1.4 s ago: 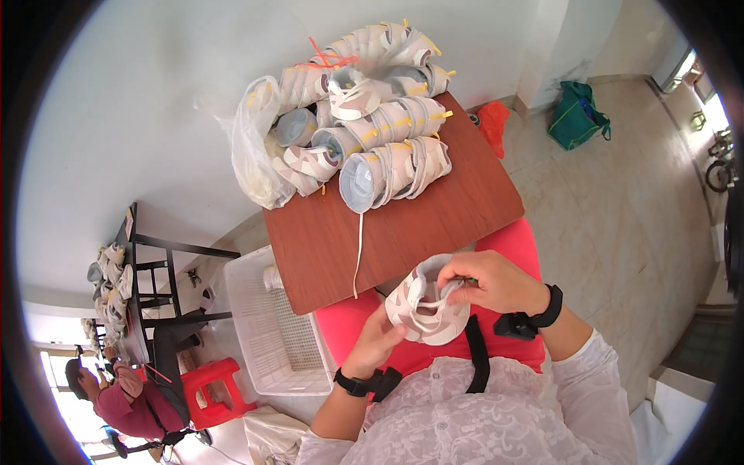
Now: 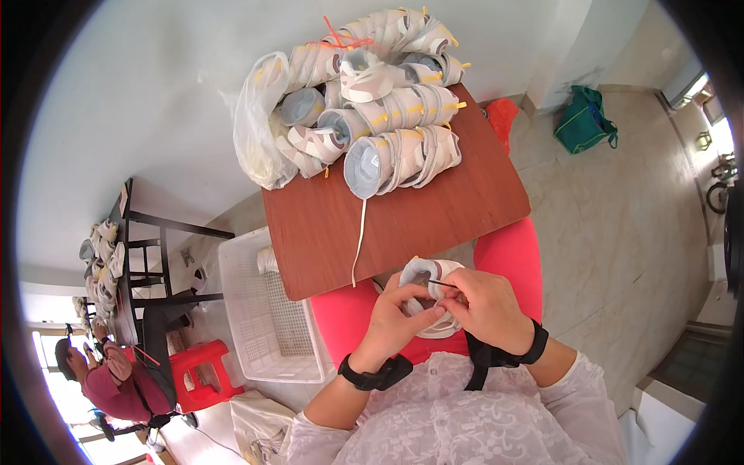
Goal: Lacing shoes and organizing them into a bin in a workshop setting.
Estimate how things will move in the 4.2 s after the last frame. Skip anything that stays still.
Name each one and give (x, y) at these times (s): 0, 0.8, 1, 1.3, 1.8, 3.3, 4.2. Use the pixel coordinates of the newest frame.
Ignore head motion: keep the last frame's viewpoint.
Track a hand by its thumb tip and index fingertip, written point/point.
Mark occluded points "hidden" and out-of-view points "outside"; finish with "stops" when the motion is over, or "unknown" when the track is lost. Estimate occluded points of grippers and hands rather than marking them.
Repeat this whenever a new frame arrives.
thin metal lacing hook: (445, 285) (462, 261) (459, 264) (459, 267) (458, 268) (443, 291) (435, 288)
left hand: (436, 306)/(434, 295) (434, 314)/(432, 301) (430, 314)/(429, 302) (429, 315)/(427, 303) (423, 310)/(422, 300) (419, 289)/(415, 278) (423, 289)/(422, 278)
right hand: (445, 301)/(450, 287) (438, 303)/(444, 271) (438, 301)/(440, 273) (433, 307)/(439, 275) (444, 293)/(443, 268) (441, 304)/(444, 297) (438, 298)/(439, 292)

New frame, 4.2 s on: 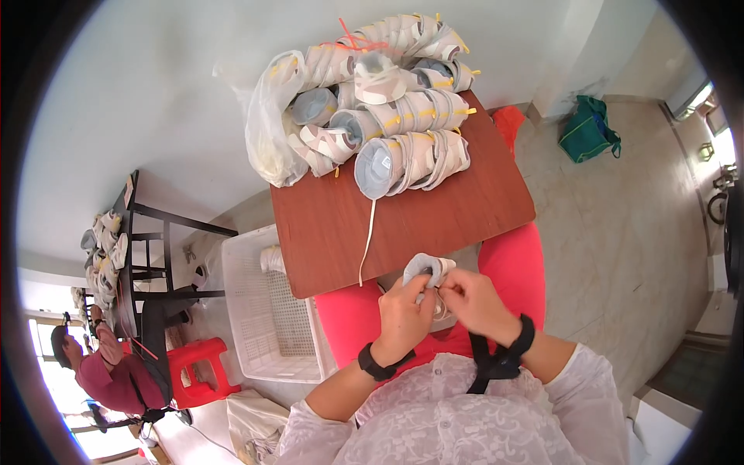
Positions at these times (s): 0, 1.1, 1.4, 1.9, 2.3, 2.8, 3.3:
right hand: (445, 298)/(446, 292) (455, 295)/(461, 294) (453, 303)/(454, 299) (452, 290)/(455, 289) (467, 293)/(472, 293) (462, 304)/(465, 297) (450, 301)/(454, 300)

